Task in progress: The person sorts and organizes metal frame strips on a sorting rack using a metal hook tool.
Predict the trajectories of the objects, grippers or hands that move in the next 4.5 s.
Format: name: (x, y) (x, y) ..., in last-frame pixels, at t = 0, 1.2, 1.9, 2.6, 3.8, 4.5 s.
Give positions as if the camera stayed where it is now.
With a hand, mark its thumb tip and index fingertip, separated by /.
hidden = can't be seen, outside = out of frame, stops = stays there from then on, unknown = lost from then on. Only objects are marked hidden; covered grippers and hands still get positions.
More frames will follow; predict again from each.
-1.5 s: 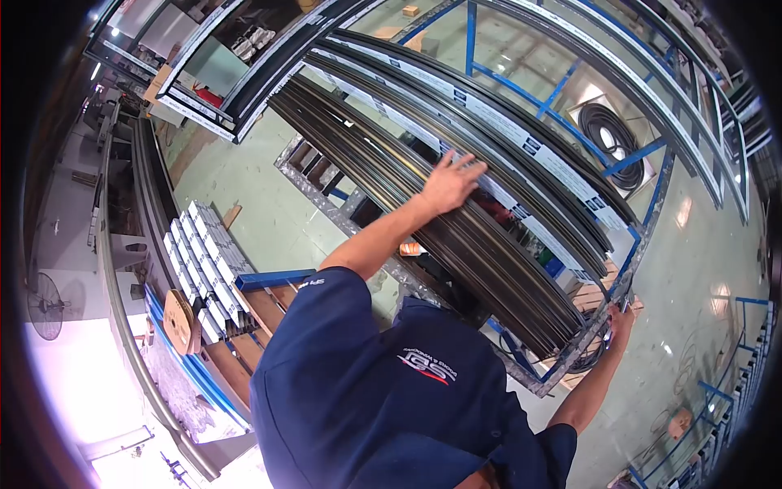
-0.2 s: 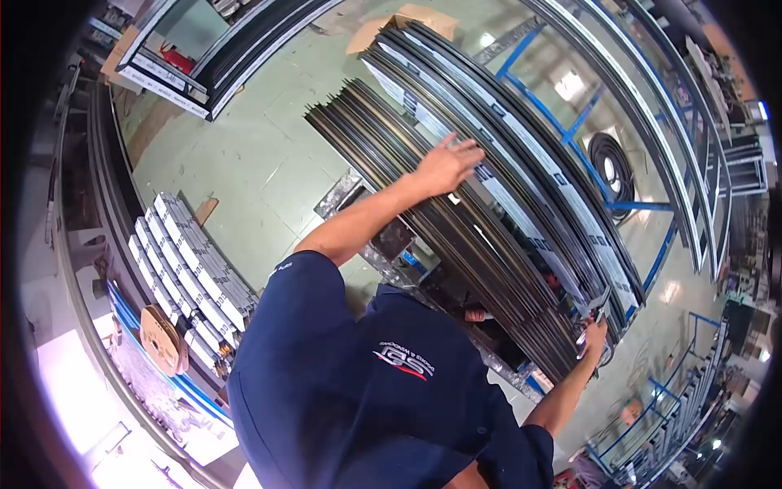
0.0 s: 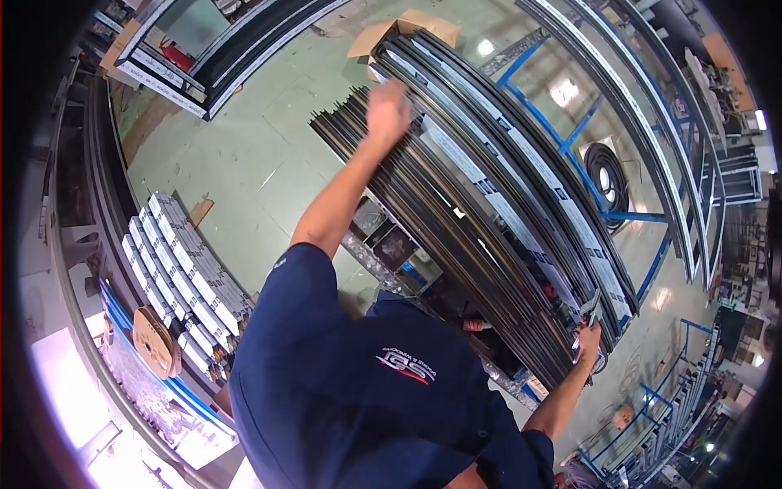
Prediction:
metal cutting shears: (591, 312) (572, 285) (576, 289) (569, 278) (572, 290) (613, 391)
long black rubber seal strip: (519, 210) (498, 178) (520, 191) (511, 185) (567, 273) (612, 375)
left hand: (409, 106)/(406, 86) (367, 65)/(366, 62) (371, 65)/(368, 61) (370, 64)/(369, 61) (522, 250)/(533, 230) (605, 365)/(613, 361)
right hand: (582, 323)/(582, 319) (567, 300)/(572, 294) (571, 311)/(574, 303) (565, 301)/(568, 295) (562, 311)/(562, 303) (604, 394)/(605, 389)

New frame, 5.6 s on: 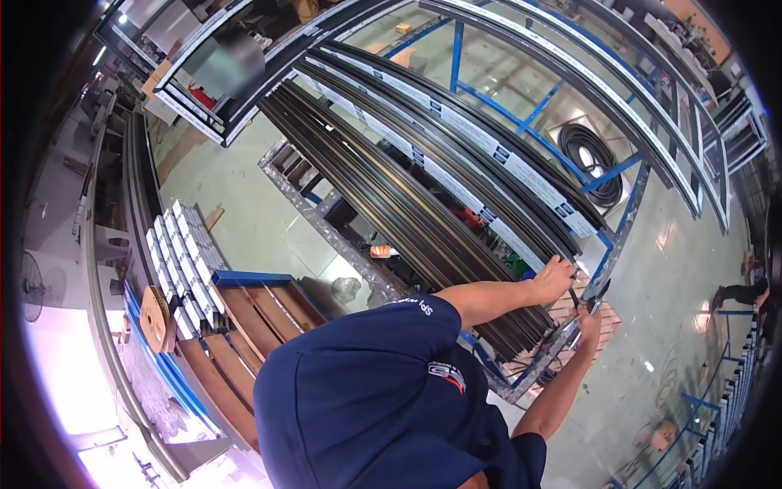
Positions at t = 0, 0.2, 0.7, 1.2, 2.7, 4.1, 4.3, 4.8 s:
metal cutting shears: (595, 298) (581, 319) (591, 308) (591, 307) (542, 313) stops
long black rubber seal strip: (575, 297) (575, 300) (576, 295) (577, 296) (572, 316) (572, 314) (573, 315) (579, 322)
right hand: (580, 306)/(580, 300) (583, 302)/(586, 301) (581, 309)/(581, 305) (582, 308)/(581, 307) (532, 313)/(521, 319) (534, 314)/(524, 317) stops

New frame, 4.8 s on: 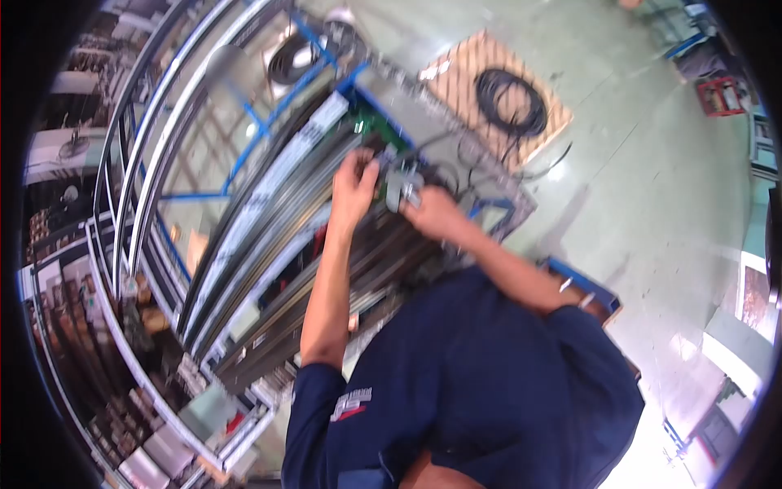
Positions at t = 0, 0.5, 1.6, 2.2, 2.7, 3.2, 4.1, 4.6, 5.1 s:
metal cutting shears: (404, 189) (404, 165) (468, 148) (686, 250) (629, 166) (671, 209) (625, 180) (650, 159) (649, 164)
long black rubber seal strip: (422, 147) (423, 133) (293, 242) (473, 283) (484, 243) (597, 153) (591, 141) (626, 140) (627, 146)
left hand: (375, 164)/(375, 161) (423, 111)/(408, 110) (105, 440)/(90, 406) (294, 340)/(299, 328) (283, 313)/(305, 302) (519, 198)/(517, 202) (528, 170)/(523, 167) (536, 166)/(531, 163) (537, 165)/(531, 163)
right hand: (400, 206)/(410, 207) (396, 172)/(413, 172) (459, 160)/(469, 150) (679, 224)/(675, 223) (617, 157)/(610, 157) (663, 207)/(664, 218) (618, 179)/(617, 186) (645, 162)/(642, 170) (646, 169)/(644, 177)

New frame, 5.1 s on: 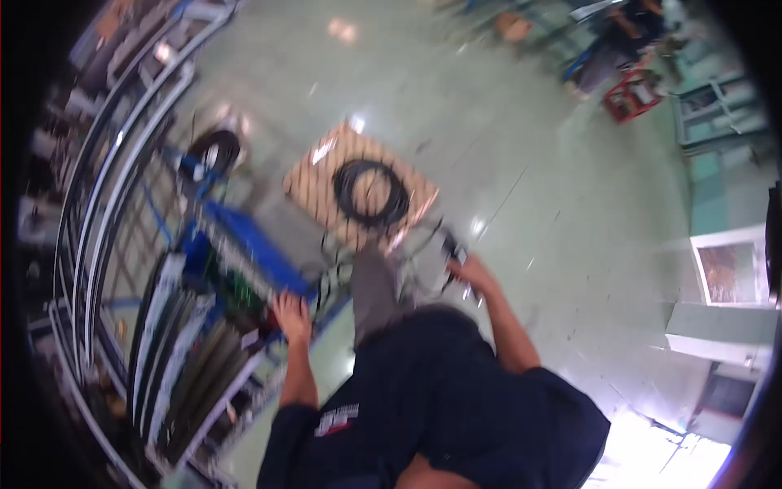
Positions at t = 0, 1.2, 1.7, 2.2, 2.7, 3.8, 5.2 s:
metal cutting shears: (455, 253) (174, 60) (162, 270) (188, 355) (205, 392) (188, 348) (178, 423)
long black rubber seal strip: (415, 244) (158, 159) (144, 388) (168, 464) outside (156, 434) (168, 448)
left hand: (302, 299)/(299, 297) (242, 273)/(252, 274) (124, 421)/(126, 411) unknown
right hand: (447, 263)/(452, 270) (145, 62)/(157, 82) unknown

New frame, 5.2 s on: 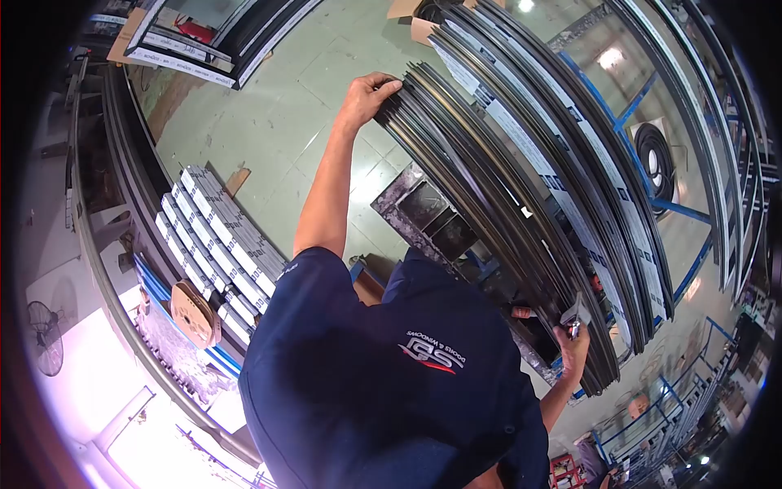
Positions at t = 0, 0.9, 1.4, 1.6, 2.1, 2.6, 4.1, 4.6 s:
metal cutting shears: (575, 318) (595, 301) (593, 291) stops
long black rubber seal strip: (491, 189) (509, 186) (507, 180) (508, 180) (547, 249) (536, 242) (504, 198) (517, 208)
left hand: (400, 83)/(397, 83) (413, 76)/(402, 73) (414, 76)/(401, 83) (411, 76)/(395, 74) (522, 274)/(541, 254) (543, 297)/(564, 276) (463, 167)/(475, 146) (445, 132)/(438, 104)
right hand: (559, 329)/(569, 321) (584, 310)/(588, 309) (580, 299)/(586, 299) (579, 296)/(587, 300) (578, 297)/(590, 292) (578, 296)/(590, 287) (578, 296)/(587, 296) (578, 295)/(592, 289)

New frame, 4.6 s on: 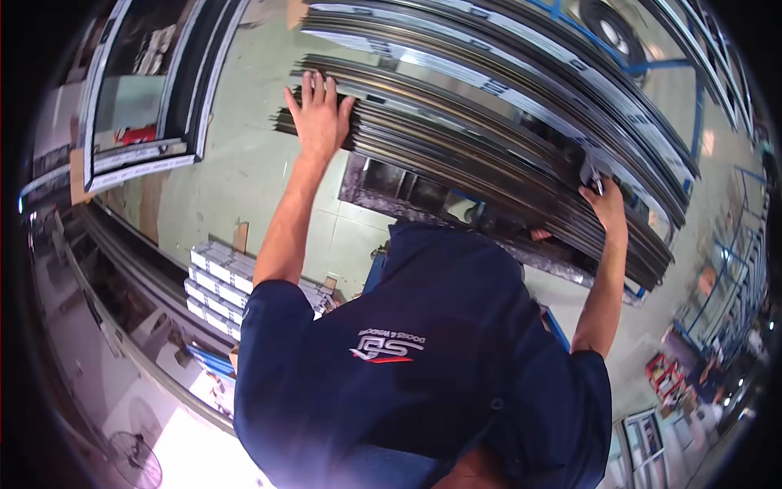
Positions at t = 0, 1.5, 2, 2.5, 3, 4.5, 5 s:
metal cutting shears: (593, 175) (594, 171) (592, 170) (601, 175) (656, 140) (564, 238) (560, 235)
long black rubber seal strip: (464, 130) (529, 161) (533, 164) (533, 161) (564, 127) (511, 218) (514, 210)
left hand: (353, 99)/(333, 79) (511, 180)/(510, 145) (505, 181)/(502, 144) (469, 144)/(479, 121) (468, 133)/(478, 109) (486, 138)/(485, 133) (483, 134)/(483, 131)
right hand: (583, 189)/(595, 177) (583, 191)/(597, 177) (582, 189)/(596, 174) (589, 190)/(595, 184) (639, 144)/(634, 145) (554, 260)/(554, 250) (552, 257)/(553, 248)

